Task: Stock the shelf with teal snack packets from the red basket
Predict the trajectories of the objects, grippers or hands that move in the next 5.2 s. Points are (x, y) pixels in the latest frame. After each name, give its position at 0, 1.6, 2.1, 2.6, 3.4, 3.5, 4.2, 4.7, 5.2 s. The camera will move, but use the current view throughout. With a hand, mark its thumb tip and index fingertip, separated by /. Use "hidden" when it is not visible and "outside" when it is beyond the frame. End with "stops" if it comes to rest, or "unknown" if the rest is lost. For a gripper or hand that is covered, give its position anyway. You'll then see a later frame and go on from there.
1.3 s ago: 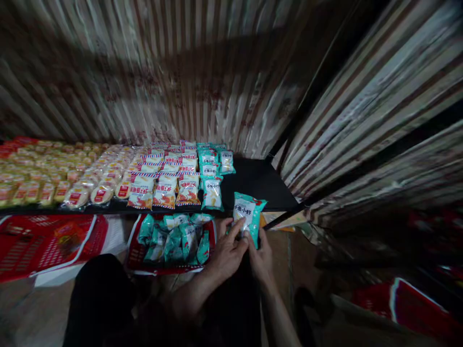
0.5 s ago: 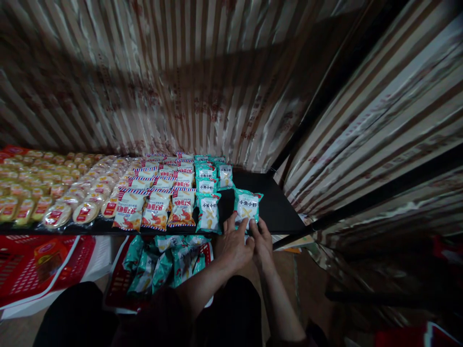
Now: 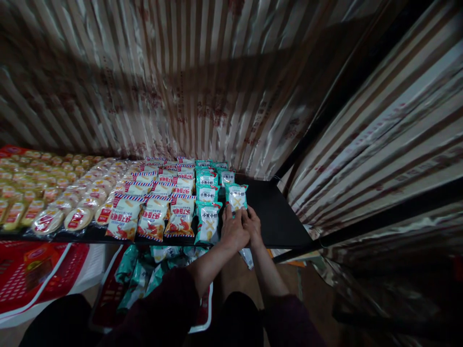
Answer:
teal snack packet: (237, 199) (230, 193) (230, 194) (230, 195) (230, 196) (230, 194) (227, 191) (228, 197) (228, 197)
left hand: (245, 226)/(241, 209) (241, 212)/(234, 199) (241, 213)/(235, 199) (245, 223)/(240, 207) (218, 246)/(220, 226) (216, 242)/(218, 223) (220, 242)/(224, 220) (212, 189)/(214, 176) (212, 174)/(215, 169)
right hand: (242, 208)/(241, 204) (235, 192)/(236, 190) (235, 195)/(237, 191) (240, 206)/(241, 200) (235, 208)/(241, 199) (232, 203)/(237, 196) (229, 196)/(232, 186) (230, 170)/(229, 165) (227, 171)/(227, 166)

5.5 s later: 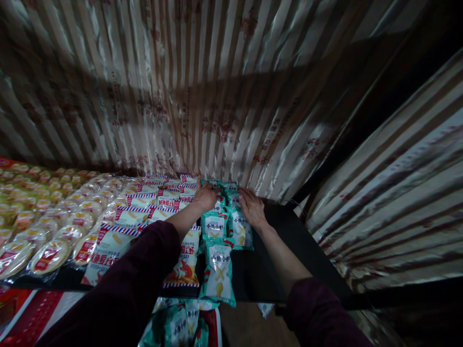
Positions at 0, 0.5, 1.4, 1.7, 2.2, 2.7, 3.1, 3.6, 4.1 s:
teal snack packet: (218, 271) (218, 271) (219, 250) (216, 251) (212, 249) (212, 251) (210, 257) stops
left hand: (218, 197)/(220, 192) (216, 200)/(217, 198) (211, 288)/(219, 262) (212, 297)/(217, 267) (211, 300)/(213, 268) (208, 312)/(213, 279) outside/(206, 318) outside/(166, 333) outside/(170, 333)
right hand: (241, 197)/(238, 191) (241, 208)/(237, 198) (224, 262)/(232, 241) (219, 265)/(233, 243) (217, 265)/(224, 243) (218, 273)/(229, 248) (213, 310)/(222, 279) outside/(180, 330) outside/(182, 324)

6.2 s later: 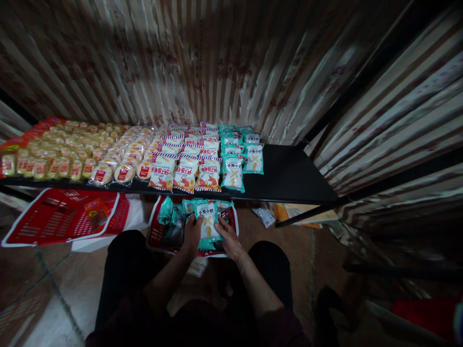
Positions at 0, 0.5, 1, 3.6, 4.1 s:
left hand: (204, 216)/(204, 218) (202, 219)/(197, 211) (209, 234)/(209, 222) (204, 232)/(202, 224) (202, 230)/(202, 221)

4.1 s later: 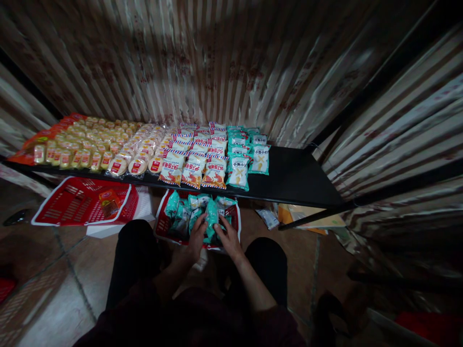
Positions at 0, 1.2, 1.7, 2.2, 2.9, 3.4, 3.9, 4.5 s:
teal snack packet: (211, 221) (217, 218) (215, 225) (220, 223) (237, 210) (256, 201) (274, 184) (270, 168)
left hand: (207, 222)/(207, 215) (214, 223)/(210, 218) (213, 209)/(211, 210) unknown
right hand: (215, 225)/(216, 215) (223, 222)/(221, 215) (219, 223)/(218, 217) (225, 223)/(223, 216) (248, 216)/(245, 206) (263, 211)/(262, 202) unknown

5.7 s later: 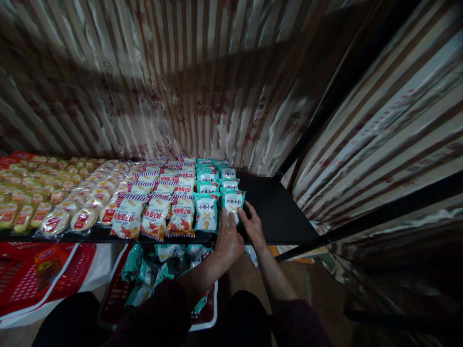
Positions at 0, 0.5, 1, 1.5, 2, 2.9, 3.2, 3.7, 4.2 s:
left hand: (238, 238)/(232, 213) (238, 236)/(232, 213) (238, 235)/(238, 212) (217, 194)/(223, 188) (215, 176)/(219, 175) (221, 177)/(221, 178) (221, 175)/(222, 175) (223, 191)/(226, 193) (210, 255)/(219, 244)
right hand: (240, 209)/(244, 201) (238, 199)/(235, 196) (259, 196)/(245, 191) (261, 183)/(249, 182) (254, 176)/(243, 176) (243, 170)/(234, 171) (251, 172)/(241, 172) (260, 190)/(250, 189) (230, 242)/(224, 233)

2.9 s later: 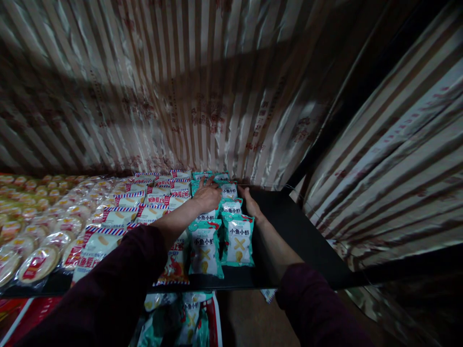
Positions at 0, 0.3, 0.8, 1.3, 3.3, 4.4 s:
left hand: (220, 196)/(220, 197) (220, 194)/(221, 194) (224, 219)/(228, 220) (209, 319)/(221, 297) outside/(159, 340) outside
right hand: (247, 186)/(235, 186) (256, 188)/(243, 188) (270, 214)/(256, 210) (236, 301)/(227, 281) (180, 338)/(182, 326) outside/(177, 337)

